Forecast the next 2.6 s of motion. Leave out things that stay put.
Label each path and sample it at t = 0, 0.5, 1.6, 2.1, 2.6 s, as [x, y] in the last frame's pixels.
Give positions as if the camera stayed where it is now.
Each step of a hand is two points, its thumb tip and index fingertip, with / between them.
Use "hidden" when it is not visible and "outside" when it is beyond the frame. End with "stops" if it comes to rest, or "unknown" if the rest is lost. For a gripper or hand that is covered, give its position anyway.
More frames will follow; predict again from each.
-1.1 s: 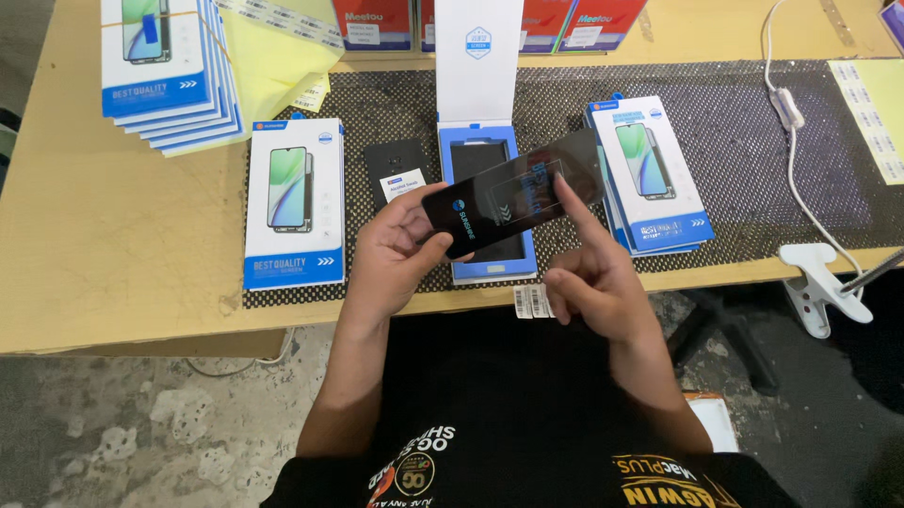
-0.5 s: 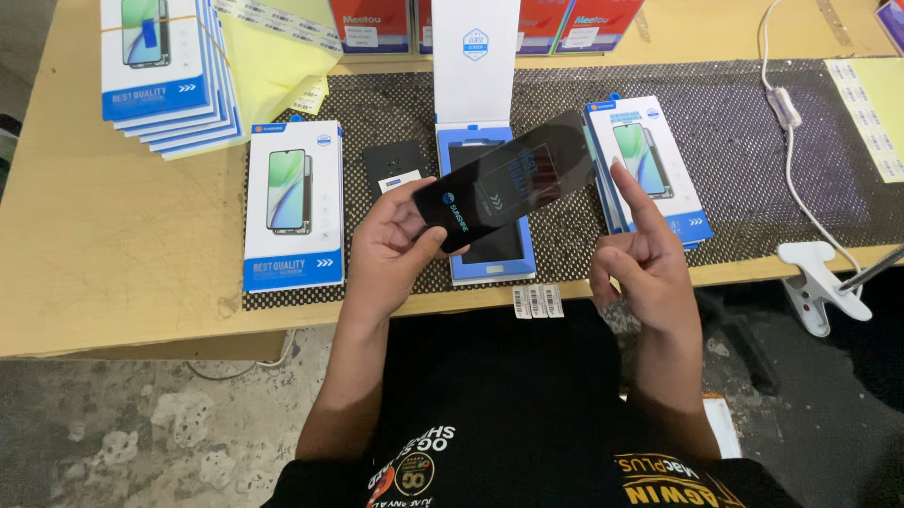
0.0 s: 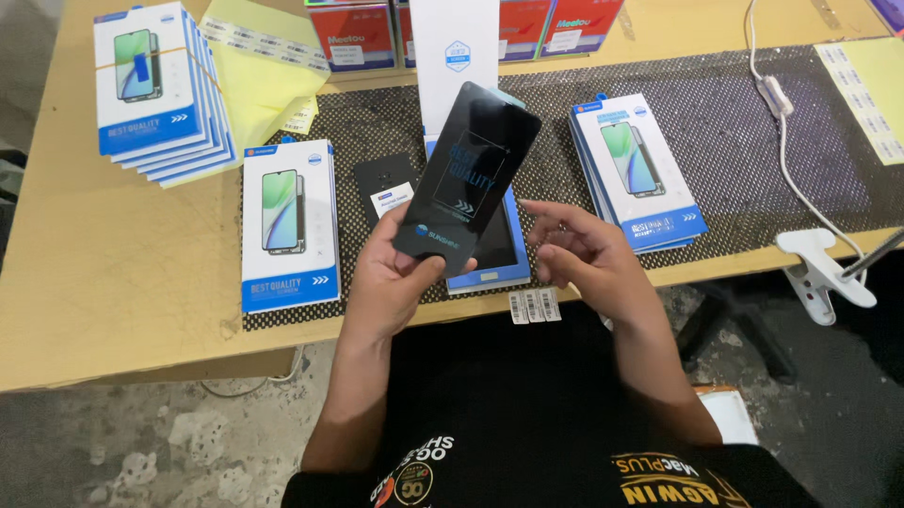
black phone screen with printed film: [468, 178] [517, 203] [512, 220] [515, 215] [568, 245]
left hand: [446, 263]/[422, 204] [485, 274]/[474, 228] [484, 285]/[470, 242] [484, 288]/[469, 242] [539, 282]/[524, 218]
right hand: [543, 251]/[529, 206] [547, 195]/[545, 181] [558, 173]/[551, 193] [570, 212]/[532, 196] [576, 280]/[566, 261]

